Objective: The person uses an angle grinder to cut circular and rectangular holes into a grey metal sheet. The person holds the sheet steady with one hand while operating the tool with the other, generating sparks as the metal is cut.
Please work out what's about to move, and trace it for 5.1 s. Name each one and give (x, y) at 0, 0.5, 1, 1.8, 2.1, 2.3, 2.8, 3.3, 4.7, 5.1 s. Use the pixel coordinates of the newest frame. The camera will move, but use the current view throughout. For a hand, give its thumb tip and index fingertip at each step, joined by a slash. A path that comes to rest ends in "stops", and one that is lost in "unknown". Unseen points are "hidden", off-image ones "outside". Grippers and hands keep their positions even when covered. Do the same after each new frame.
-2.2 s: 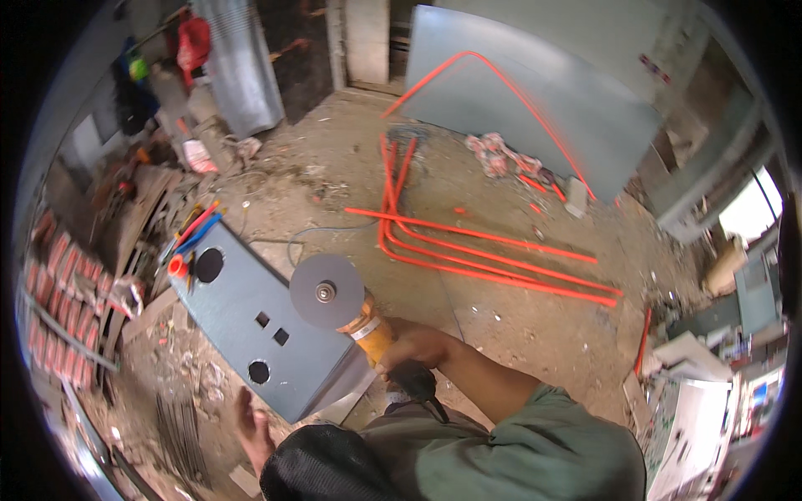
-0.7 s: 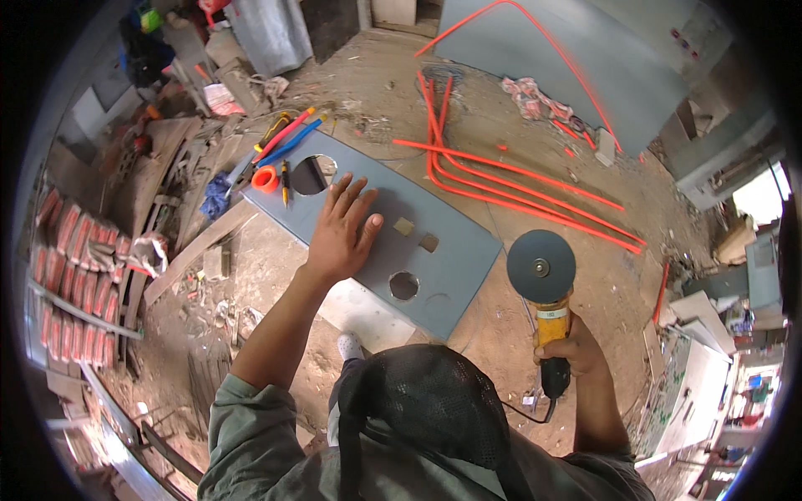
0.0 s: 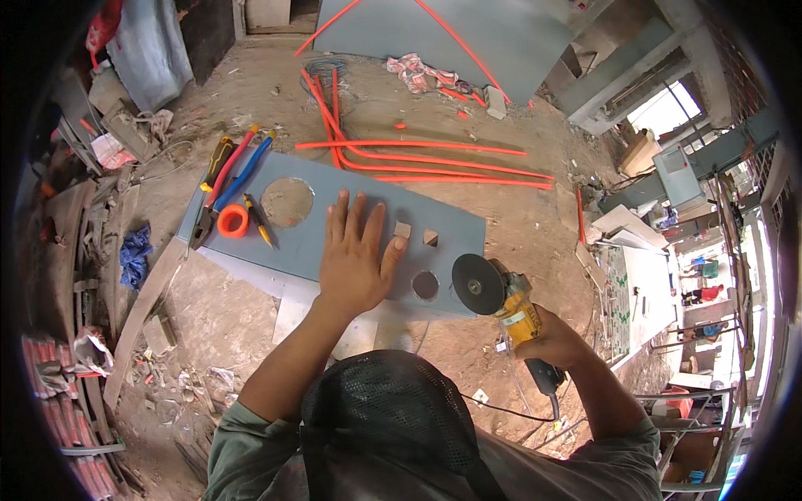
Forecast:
yellow angle grinder: (514, 313) (512, 318) (510, 319) (507, 316) (519, 312) (517, 310) (515, 307) (515, 308) (513, 277) (512, 274)
right hand: (513, 356)/(507, 318) (508, 363)/(508, 324) (504, 364)/(507, 328) (503, 361)/(504, 324) (518, 352)/(520, 319) (518, 349)/(521, 317) (519, 345)/(520, 313) (519, 343)/(518, 309) (533, 310)/(518, 274) (533, 304)/(517, 270)

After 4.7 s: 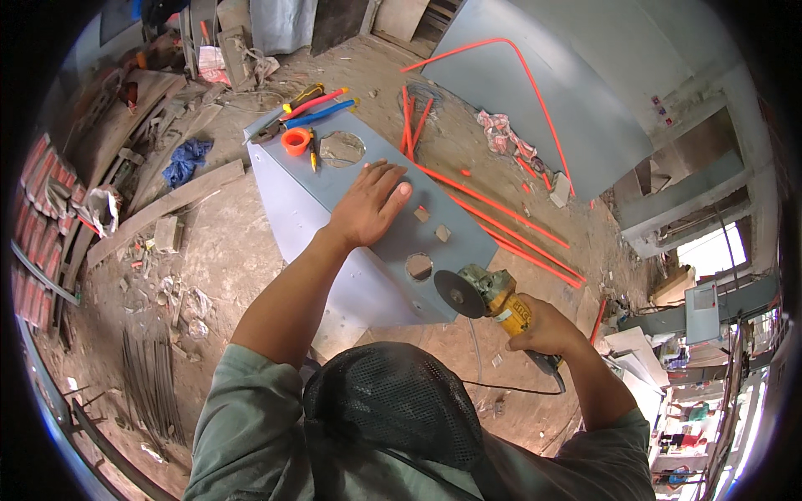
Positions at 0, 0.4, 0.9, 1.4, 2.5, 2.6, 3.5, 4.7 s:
yellow angle grinder: (504, 308) (504, 304) (505, 300) (518, 291) stops
right hand: (510, 346)/(510, 309) (512, 340)/(511, 304) (514, 337)/(510, 297) (528, 329)/(526, 288) (534, 320)/(523, 279) (534, 319)/(524, 279) (532, 321)/(522, 278) (548, 307)/(533, 273)

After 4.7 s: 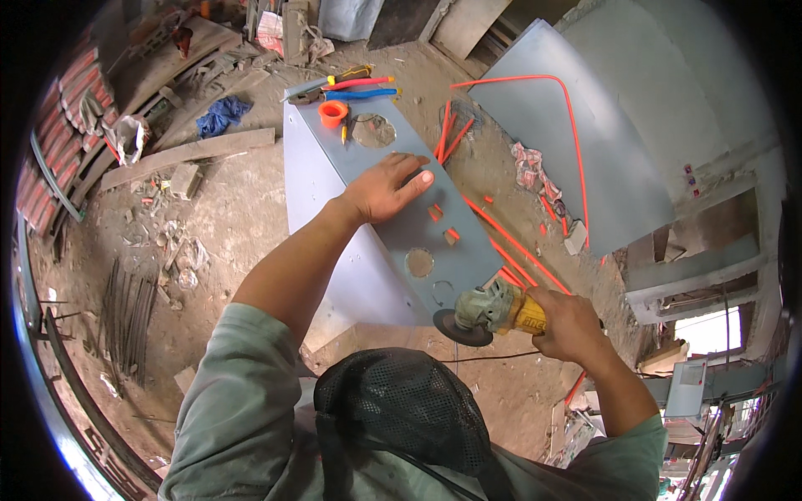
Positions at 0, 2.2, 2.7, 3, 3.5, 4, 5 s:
yellow angle grinder: (514, 311) (541, 311) (497, 358) (462, 377) (424, 383) (417, 380) (427, 382)
left hand: (427, 177)/(422, 162) (426, 181)/(417, 167) (420, 205)/(421, 184) (415, 207)/(422, 189) (414, 204)/(421, 194) unknown
right hand: (540, 336)/(533, 297) (538, 349)/(540, 316) (473, 388)/(482, 372) (422, 394)/(439, 386) (379, 379)/(403, 386) (372, 372)/(396, 384) (376, 376)/(401, 379)

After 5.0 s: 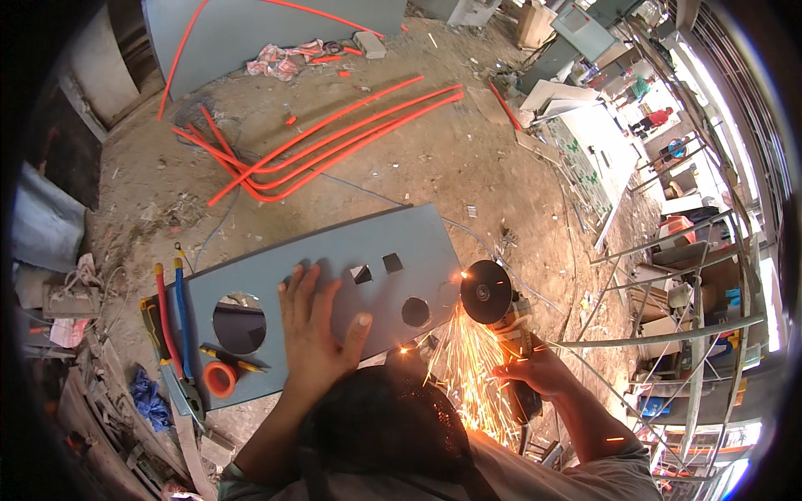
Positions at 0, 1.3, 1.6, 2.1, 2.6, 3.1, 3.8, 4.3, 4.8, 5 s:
yellow angle grinder: (510, 327) (517, 312) (518, 310) (519, 305) (525, 295) (520, 278) (515, 282) (515, 283) (516, 279) (515, 275)
left hand: (367, 318)/(335, 284) (367, 317)/(333, 284) (367, 316)/(334, 283) (366, 314)/(334, 280) (367, 311)/(331, 276) (356, 299)/(321, 270) (346, 292)/(311, 267) (348, 291)/(313, 267) stops
right hand: (495, 372)/(497, 345) (513, 352)/(513, 320) (513, 350)/(512, 316) (516, 342)/(511, 308) (523, 338)/(519, 303) (524, 321)/(518, 292) (524, 321)/(515, 295) (525, 320)/(517, 296) (526, 318)/(510, 288) (526, 312)/(508, 283)

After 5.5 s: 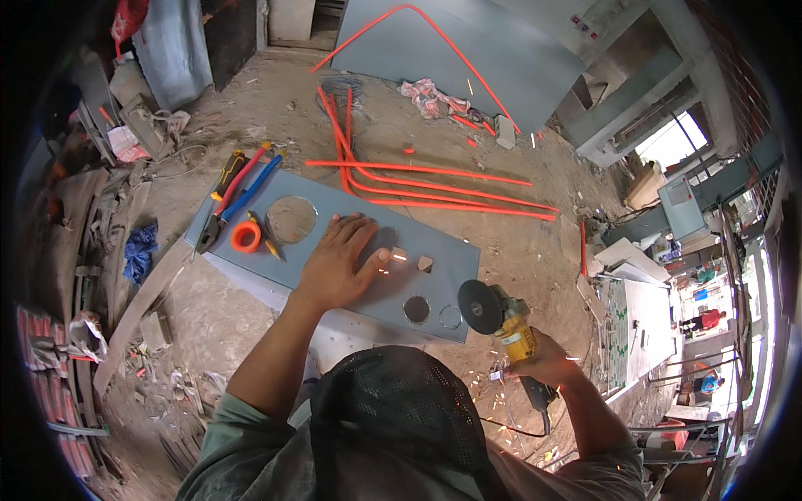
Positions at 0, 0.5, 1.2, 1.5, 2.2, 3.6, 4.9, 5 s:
yellow angle grinder: (513, 333) (511, 328) (512, 325) (511, 316) (512, 304) (508, 278) (521, 245) (518, 246)
left hand: (384, 255)/(373, 224) (379, 250)/(369, 223) (381, 250)/(370, 223) (378, 245)/(369, 220) (369, 234)/(360, 219) (362, 223)/(355, 209) stops
right hand: (507, 373)/(510, 343) (507, 368)/(508, 335) (510, 355)/(505, 325) (514, 353)/(512, 322) (520, 341)/(512, 309) (529, 310)/(512, 272) (535, 281)/(516, 245) (533, 281)/(514, 245)

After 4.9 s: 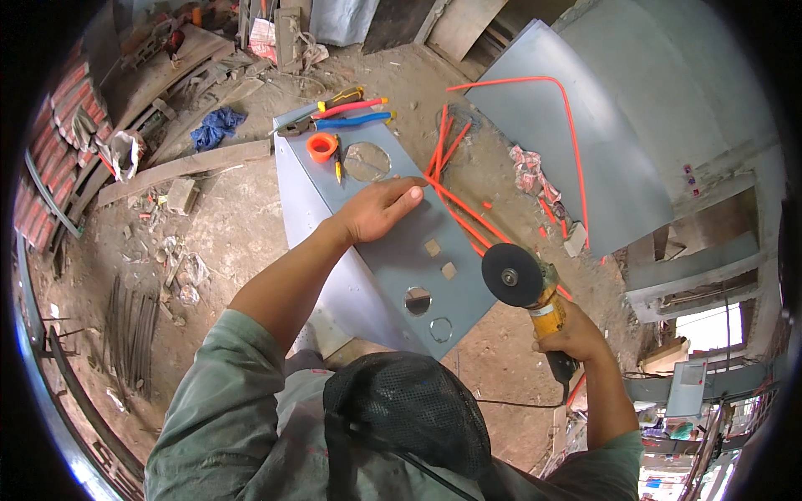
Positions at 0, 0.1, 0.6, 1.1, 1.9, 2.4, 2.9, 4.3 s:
yellow angle grinder: (540, 308) (537, 308) (514, 285) (497, 290) (497, 287) (496, 280) (494, 267) (483, 253)
left hand: (419, 190)/(422, 185) (420, 193)/(421, 185) (414, 316)/(349, 290) (437, 349)/(387, 331) (436, 346)/(391, 329) (435, 345)/(386, 328) (434, 347)/(389, 331) (434, 344)/(379, 329)
right hand: (533, 347)/(535, 307) (532, 346)/(533, 306) (530, 320)/(516, 291) (514, 323)/(499, 299) (515, 321)/(496, 294) (519, 314)/(495, 287) (521, 298)/(499, 265) (517, 276)/(490, 245)

